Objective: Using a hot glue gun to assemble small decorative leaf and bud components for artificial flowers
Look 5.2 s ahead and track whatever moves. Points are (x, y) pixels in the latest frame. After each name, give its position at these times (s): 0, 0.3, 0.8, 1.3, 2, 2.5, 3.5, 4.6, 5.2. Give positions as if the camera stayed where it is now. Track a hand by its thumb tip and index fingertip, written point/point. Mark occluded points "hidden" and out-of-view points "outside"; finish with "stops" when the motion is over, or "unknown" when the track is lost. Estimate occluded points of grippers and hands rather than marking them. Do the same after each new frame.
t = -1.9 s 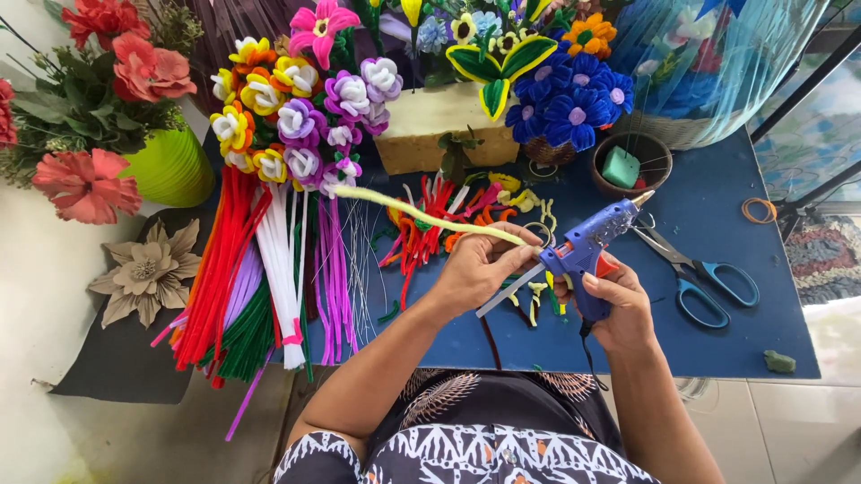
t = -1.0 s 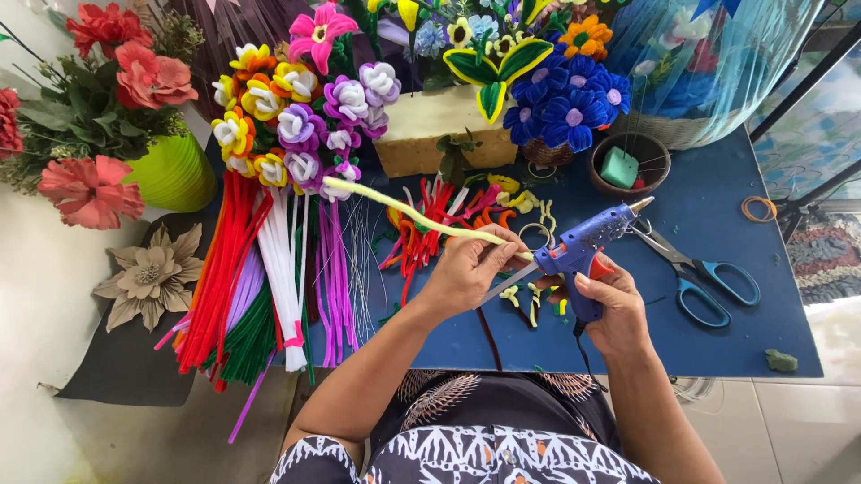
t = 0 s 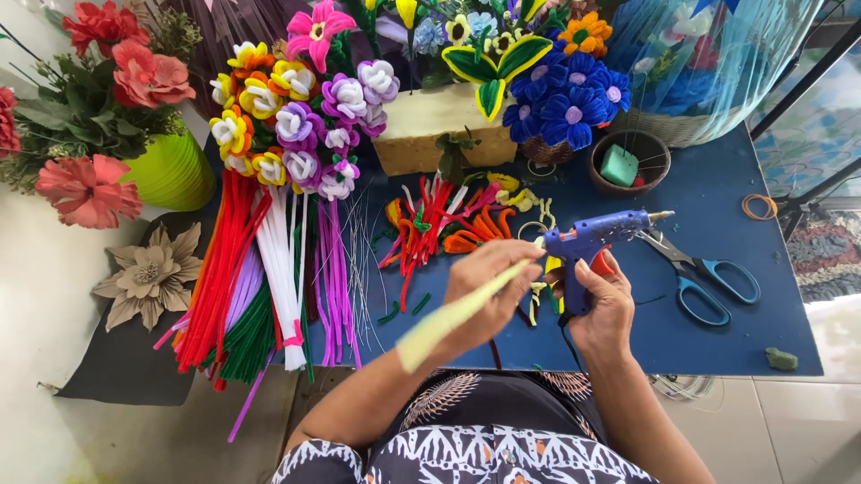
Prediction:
blue hot glue gun: (584, 242) (577, 243) (573, 257) (582, 249) (572, 251) (565, 259) (575, 253) (589, 257) (578, 252)
pale yellow pipe cleaner: (471, 304) (497, 323) (477, 236) (457, 251) (501, 287) (481, 222) (517, 285) (521, 265) (529, 268)
left hand: (539, 266)/(541, 257) (545, 291)/(552, 269) (501, 247)/(501, 237) (516, 265)/(519, 253) (514, 290)/(519, 279) (499, 235)/(494, 215) (500, 303)/(523, 294) (487, 324)/(521, 297) (522, 306)/(526, 311)
right hand: (579, 271)/(587, 254) (584, 261)/(570, 257) (579, 282)/(562, 272) (581, 274)/(576, 255) (585, 269)/(542, 268) (568, 284)/(558, 269) (591, 279)/(556, 270) (581, 284)/(592, 264) (592, 281)/(559, 265)

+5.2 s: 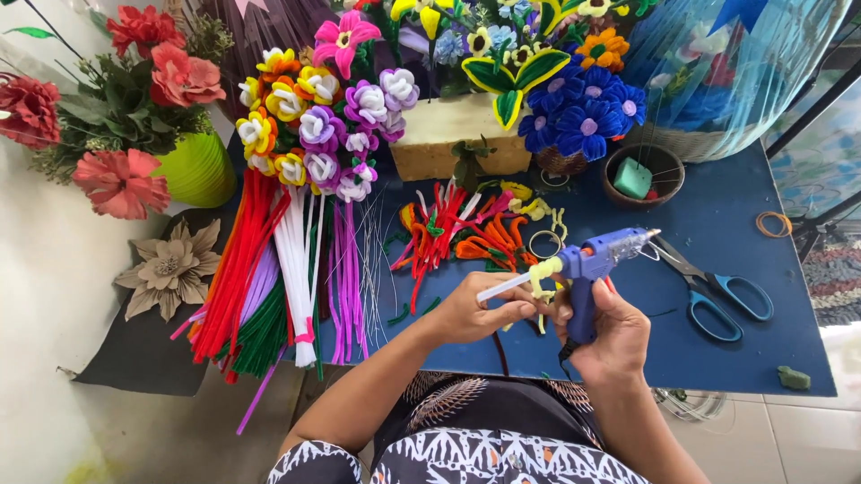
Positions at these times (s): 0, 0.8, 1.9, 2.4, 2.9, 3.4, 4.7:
blue hot glue gun: (589, 261) (595, 269) (610, 271) (598, 274) (588, 276) stops
pale yellow pipe cleaner: (541, 273) (530, 280) (550, 270) (536, 282) stops
left hand: (533, 310)/(536, 316) (506, 275)/(514, 276) (555, 287)/(554, 265) (552, 296)/(555, 267) (553, 300)/(547, 291) (544, 299)/(537, 285) (538, 300)/(541, 288)
right hand: (602, 290)/(570, 273) (595, 301)/(601, 287) (606, 305)/(611, 276) (590, 307)/(592, 280) (583, 308)/(584, 281) (588, 308)/(590, 281) (585, 309)/(577, 291)

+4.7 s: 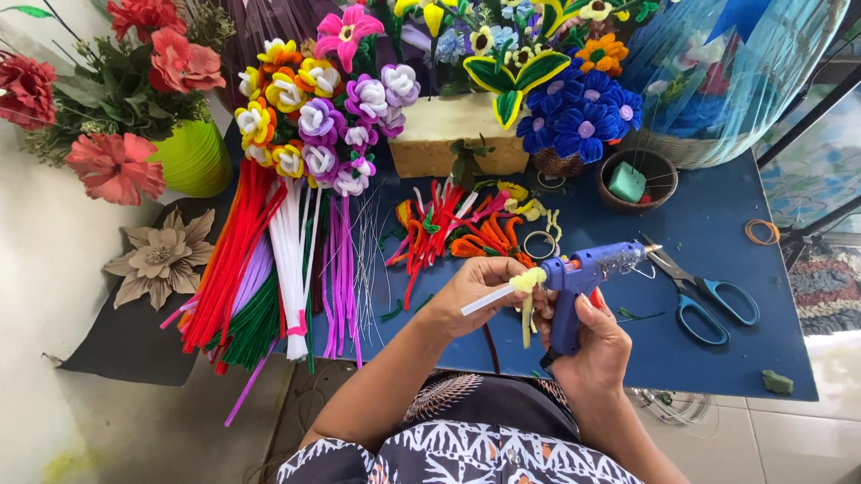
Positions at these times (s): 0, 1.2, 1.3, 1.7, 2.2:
blue hot glue gun: (580, 273) (568, 271) (567, 270) (562, 268) (575, 273)
pale yellow pipe cleaner: (527, 282) (521, 268) (520, 274) (517, 267) (524, 249)
left hand: (532, 295)/(534, 284) (523, 275)/(516, 272) (520, 282)/(514, 277) (515, 274)/(507, 270) (523, 253)/(517, 261)
right hand: (577, 306)/(570, 289) (567, 295)/(543, 288) (569, 296)/(545, 292) (563, 293)/(543, 290) (548, 299)/(564, 267)

